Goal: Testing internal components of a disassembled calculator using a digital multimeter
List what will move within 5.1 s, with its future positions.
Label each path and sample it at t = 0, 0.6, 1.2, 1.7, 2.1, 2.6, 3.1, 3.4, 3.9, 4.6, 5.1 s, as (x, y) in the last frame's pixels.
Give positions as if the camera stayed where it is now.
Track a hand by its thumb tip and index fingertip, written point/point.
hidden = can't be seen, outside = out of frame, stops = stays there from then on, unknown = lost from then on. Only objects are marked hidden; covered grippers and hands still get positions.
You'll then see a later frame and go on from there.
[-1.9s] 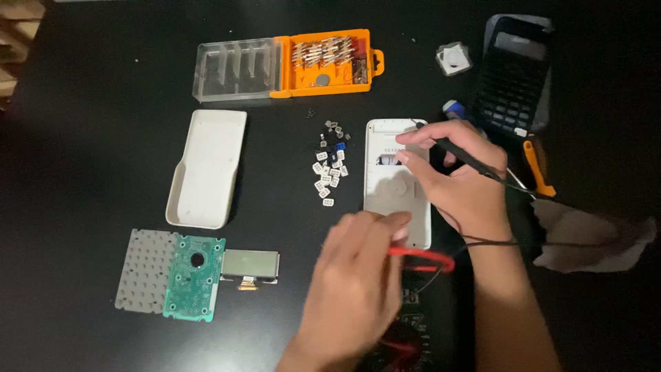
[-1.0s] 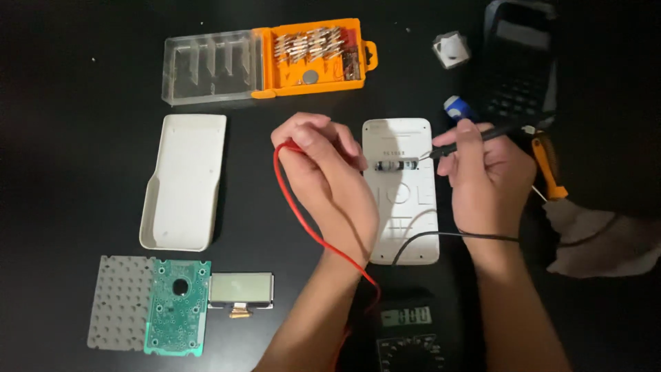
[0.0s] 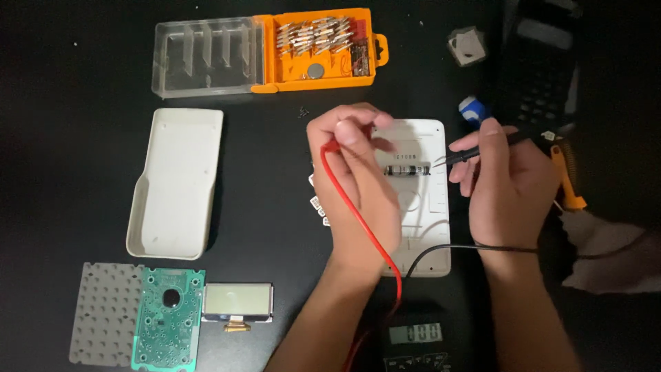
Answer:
red multimeter probe: (335, 147) (353, 132) (321, 121) (344, 133) (318, 146) (317, 138) stops
left hand: (344, 129)/(369, 118) (363, 115)/(377, 71) (327, 104)/(324, 54) (348, 129)/(368, 96) (314, 128)/(343, 130) (317, 120)/(351, 133) (321, 121)/(355, 132) stops
right hand: (492, 119)/(454, 152) (492, 119)/(458, 146) (494, 117)/(456, 148) (501, 116)/(459, 143) (488, 122)/(452, 154) (481, 121)/(446, 157) stops

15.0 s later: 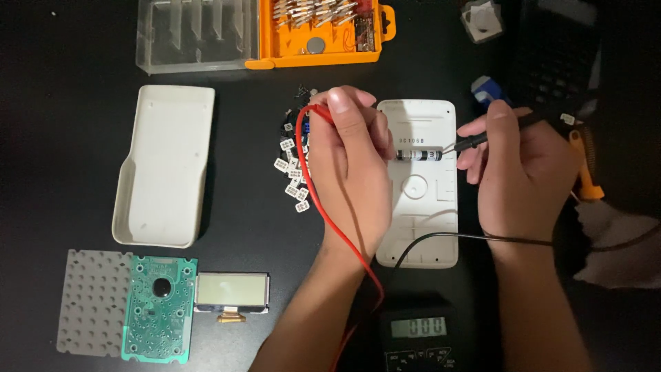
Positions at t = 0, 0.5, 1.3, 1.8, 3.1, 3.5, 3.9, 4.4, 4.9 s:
red multimeter probe: (327, 116) (327, 116) (327, 114) (327, 114) outside outside outside outside outside
black multimeter probe: (492, 134) (491, 135) (492, 134) (493, 134) (553, 131) (548, 158) (503, 206) (516, 233) (524, 218)
left hand: (335, 96)/(372, 109) (337, 96)/(373, 108) (337, 94)/(373, 109) (334, 95)/(371, 106) outside/(434, 352) outside/(446, 356) outside outside outside
right hand: (499, 103)/(461, 139) (498, 104)/(463, 142) (498, 102)/(461, 143) (498, 104)/(462, 135) (548, 92)/(507, 137) (534, 108)/(500, 140) (480, 161)/(442, 187) (483, 184)/(450, 204) (516, 167)/(459, 192)

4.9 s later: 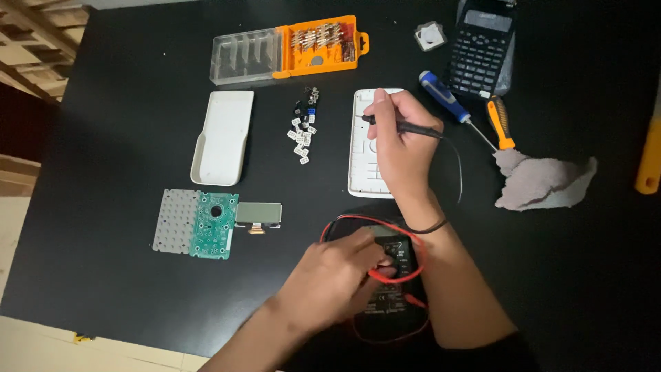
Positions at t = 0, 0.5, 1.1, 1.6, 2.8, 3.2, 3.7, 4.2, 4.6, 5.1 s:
red multimeter probe: (374, 274) (362, 277) (364, 272) (337, 243) (328, 102) (318, 104) stops
black multimeter probe: (399, 125) (402, 141) (389, 149) (464, 119) (419, 109) (428, 114) (433, 119) (430, 119) stops
left hand: (375, 271)/(378, 264) (388, 265)/(372, 269) (363, 266)/(376, 269) (336, 238)/(347, 226) (308, 87)/(334, 96) stops
right hand: (381, 92)/(367, 115) (386, 105)/(369, 127) (367, 116)/(358, 136) (478, 84)/(436, 107) (404, 76)/(397, 94) (429, 80)/(406, 108) (427, 88)/(412, 116) stops

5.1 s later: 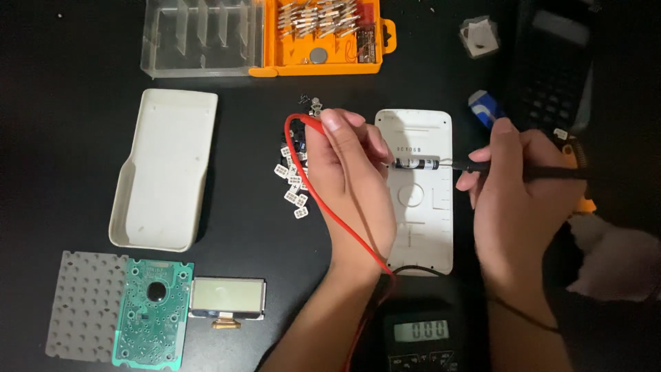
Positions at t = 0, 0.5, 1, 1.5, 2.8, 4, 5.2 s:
black multimeter probe: (508, 169) (509, 170) (507, 170) (507, 170) (506, 170) (505, 170) (550, 162)
right hand: (504, 122)/(477, 164) (502, 122)/(475, 162) (501, 122)/(478, 164) (502, 122)/(477, 162) (502, 121)/(478, 166) (499, 123)/(476, 163) (252, 331)/(264, 307)

